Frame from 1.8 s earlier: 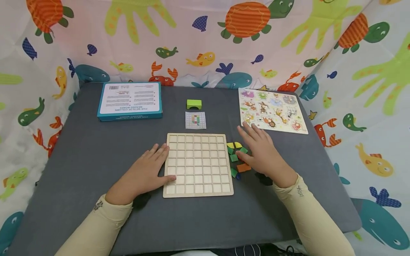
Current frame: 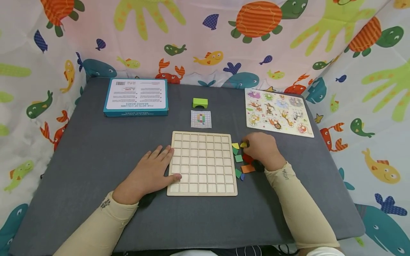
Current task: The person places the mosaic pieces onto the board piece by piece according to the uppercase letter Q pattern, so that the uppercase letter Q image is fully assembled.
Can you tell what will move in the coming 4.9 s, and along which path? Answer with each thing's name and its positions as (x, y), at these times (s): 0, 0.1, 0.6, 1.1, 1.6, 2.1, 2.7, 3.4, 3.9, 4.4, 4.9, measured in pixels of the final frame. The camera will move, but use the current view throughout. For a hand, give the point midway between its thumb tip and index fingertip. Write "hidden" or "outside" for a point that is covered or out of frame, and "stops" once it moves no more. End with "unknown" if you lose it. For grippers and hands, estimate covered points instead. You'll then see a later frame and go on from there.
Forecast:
yellow quarter-circle piece: (243, 145) (243, 145) (210, 150) (194, 145) stops
red square piece: (247, 158) (247, 158) (247, 158) (247, 158) (247, 156) (247, 155) (232, 153) (202, 145) stops
right hand: (246, 146) (245, 146) (214, 150) (197, 147) (220, 140) (245, 156) (234, 155) (204, 148) (216, 135) (236, 145) (236, 145)

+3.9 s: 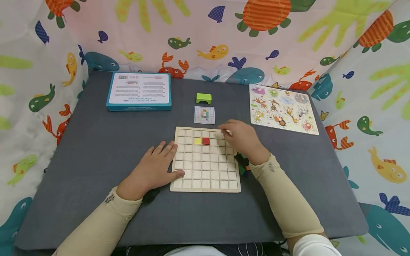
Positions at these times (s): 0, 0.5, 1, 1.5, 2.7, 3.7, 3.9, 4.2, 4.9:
yellow quarter-circle piece: hidden (239, 141) (240, 141) (217, 141) (213, 141) stops
orange square piece: (248, 166) (248, 166) (248, 166) hidden hidden (248, 167) (248, 165) (244, 162) (207, 151)
right hand: (220, 132) (239, 142) (239, 142) (216, 142) (218, 142) (249, 167) (250, 166) (245, 163) (209, 154)

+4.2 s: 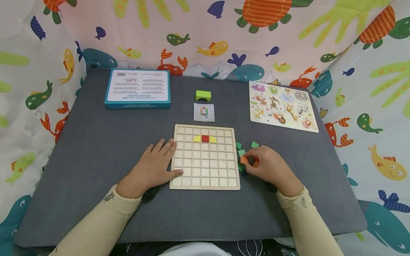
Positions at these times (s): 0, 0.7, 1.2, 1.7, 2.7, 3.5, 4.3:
orange square piece: (244, 160) (207, 149) (196, 146) stops
orange square piece: hidden hidden hidden hidden (247, 164) (204, 157) (197, 153)
right hand: (245, 161) (210, 152) (198, 149) (222, 142) (249, 166) (207, 161) (219, 149)

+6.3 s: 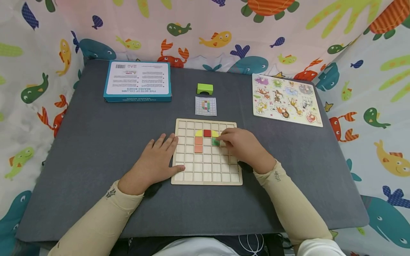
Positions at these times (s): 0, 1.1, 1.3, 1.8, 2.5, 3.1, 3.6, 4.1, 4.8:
green square piece: hidden (244, 153) (244, 150) (226, 150) (214, 149) stops
red square piece: (260, 152) (260, 152) (260, 152) (260, 152) (260, 152) (260, 152) (261, 154) (240, 152) (214, 157)
right hand: (222, 141) (247, 154) (247, 153) (229, 152) (217, 151) (255, 145) (261, 155) (241, 153) (217, 159)

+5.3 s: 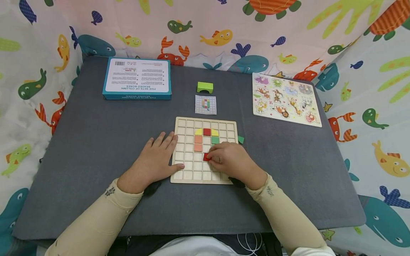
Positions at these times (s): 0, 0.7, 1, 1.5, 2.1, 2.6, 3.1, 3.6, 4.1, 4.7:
green quarter-circle piece: (241, 139) (241, 139) (241, 139) (241, 140) (201, 156) stops
green quarter-circle piece: (243, 162) (243, 162) (243, 162) (243, 162) (243, 162) (243, 162) (243, 162) (244, 160) (220, 159) (215, 157)
right hand: (210, 160) (221, 149) (241, 138) (241, 140) (204, 159) (202, 160) (243, 142) (244, 160) (222, 159) (217, 160)

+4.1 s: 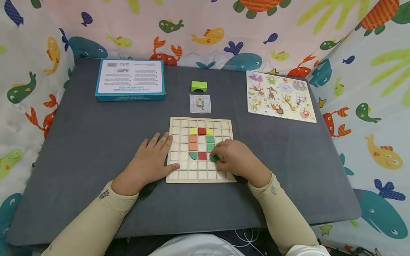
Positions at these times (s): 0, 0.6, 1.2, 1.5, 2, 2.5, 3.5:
right hand: (217, 158) (212, 159) (212, 156) (212, 155) (243, 141) (241, 165) (242, 162)

